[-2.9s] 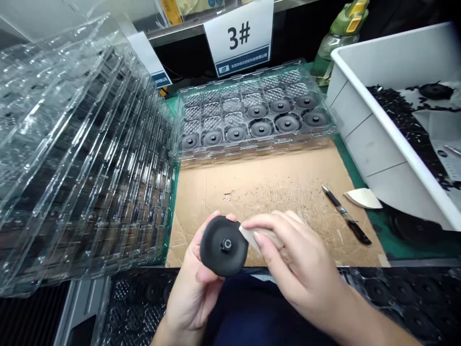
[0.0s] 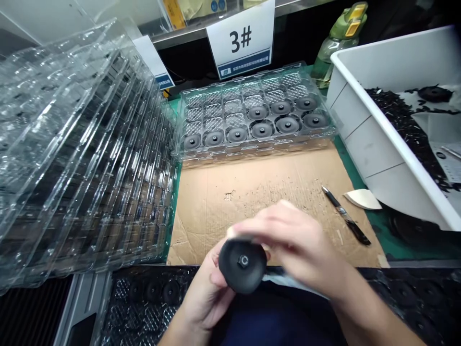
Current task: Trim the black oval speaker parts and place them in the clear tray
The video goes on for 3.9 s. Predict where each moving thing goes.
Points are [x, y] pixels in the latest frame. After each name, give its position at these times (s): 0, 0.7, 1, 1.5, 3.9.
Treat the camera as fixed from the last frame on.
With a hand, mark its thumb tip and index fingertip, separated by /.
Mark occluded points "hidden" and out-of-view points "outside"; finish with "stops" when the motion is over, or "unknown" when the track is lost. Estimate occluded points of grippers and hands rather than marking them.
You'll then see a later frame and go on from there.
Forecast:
black oval speaker part: [242, 263] [235, 250] [232, 245] [225, 238] [258, 284]
white triangular pad: [233, 233] [217, 257] [241, 238] [257, 237] hidden
right hand: [261, 239]/[235, 242] [267, 265]/[232, 265] [260, 245]/[231, 241] [263, 230]/[253, 225] [261, 241]/[245, 245]

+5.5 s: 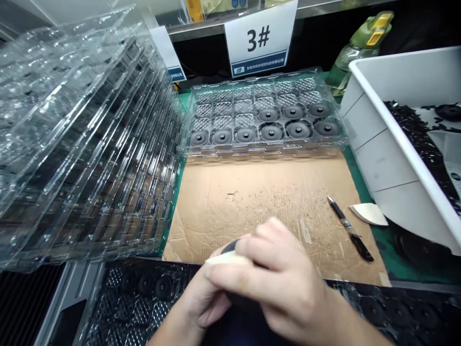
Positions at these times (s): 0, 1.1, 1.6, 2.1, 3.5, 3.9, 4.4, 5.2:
black oval speaker part: hidden [184, 307] outside outside [230, 241] [234, 237] [253, 241] [238, 286]
white triangular pad: [227, 259] [241, 230] stops
right hand: [249, 252]/[220, 261] [244, 232]/[235, 216] [254, 294]/[241, 281] outside/[284, 339] [352, 146]/[323, 139] [274, 217]/[262, 204] [273, 233]/[267, 252] [243, 246]/[246, 265]

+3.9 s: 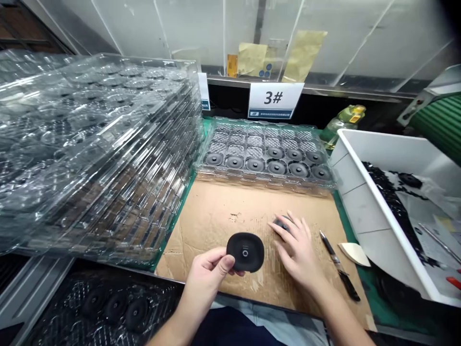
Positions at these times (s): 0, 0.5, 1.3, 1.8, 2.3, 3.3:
black oval speaker part: [245, 252] [262, 259] [248, 300] [225, 253] [248, 258] [249, 253]
white triangular pad: [241, 247] [241, 247] [241, 247] [238, 253] [249, 269] [265, 279]
left hand: [237, 255]/[244, 265] [256, 265]/[261, 270] [235, 272]/[267, 283] [213, 251]/[222, 235] [250, 267]/[248, 239] [255, 259]/[245, 228]
right hand: [276, 241]/[266, 227] [281, 253]/[273, 271] [255, 261]/[252, 282] [242, 256]/[233, 247] [261, 270]/[246, 257] [278, 277]/[260, 267]

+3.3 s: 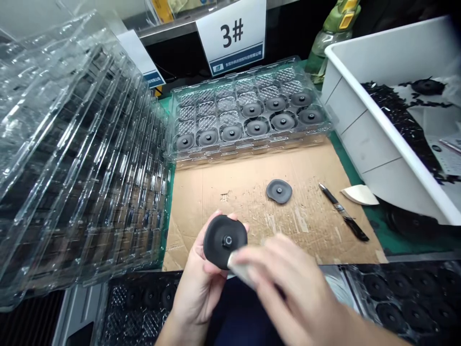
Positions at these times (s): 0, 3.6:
black oval speaker part: [225, 241] [231, 258]
white triangular pad: [241, 269] [224, 218]
left hand: [230, 249]/[220, 214] [212, 271]/[228, 229]
right hand: [255, 264]/[233, 258] [242, 224]/[220, 227]

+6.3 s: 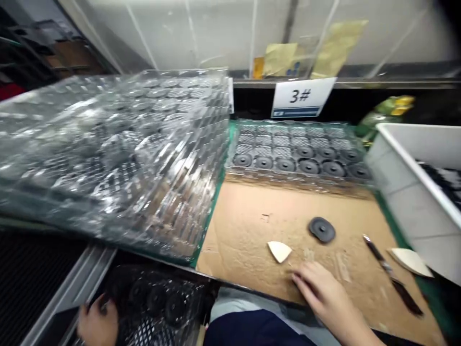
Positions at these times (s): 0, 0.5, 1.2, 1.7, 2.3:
black oval speaker part: [322, 230] [320, 241] [290, 258] [283, 259] [254, 252]
right hand: [297, 274]/[290, 274] [315, 245]/[326, 217] [295, 269]/[317, 229] [288, 269]/[291, 230] [282, 252]/[274, 231]

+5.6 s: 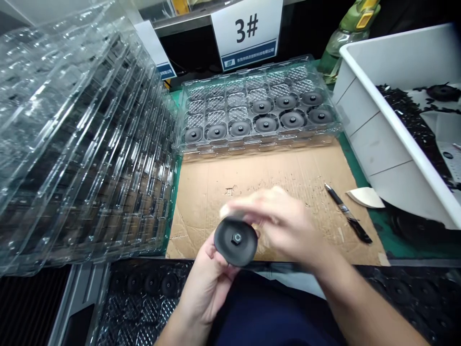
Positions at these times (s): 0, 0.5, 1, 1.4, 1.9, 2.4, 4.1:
black oval speaker part: [236, 240] [231, 230] [219, 231] [232, 226] [233, 235] [240, 255] [246, 256]
white triangular pad: [227, 210] [271, 220] [270, 238] [269, 254] [233, 243] [240, 248] [228, 240]
left hand: [229, 248]/[229, 218] [217, 234]/[228, 211] [226, 233]/[224, 211] [212, 231]/[227, 205] [238, 249]/[236, 218] [236, 257]/[249, 221] [233, 256]/[249, 225]
right hand: [249, 219]/[230, 221] [269, 222]/[259, 211] [235, 281]/[213, 290] [273, 247]/[260, 239] [237, 246]/[216, 239] [268, 247]/[234, 251] [267, 243]/[233, 252]

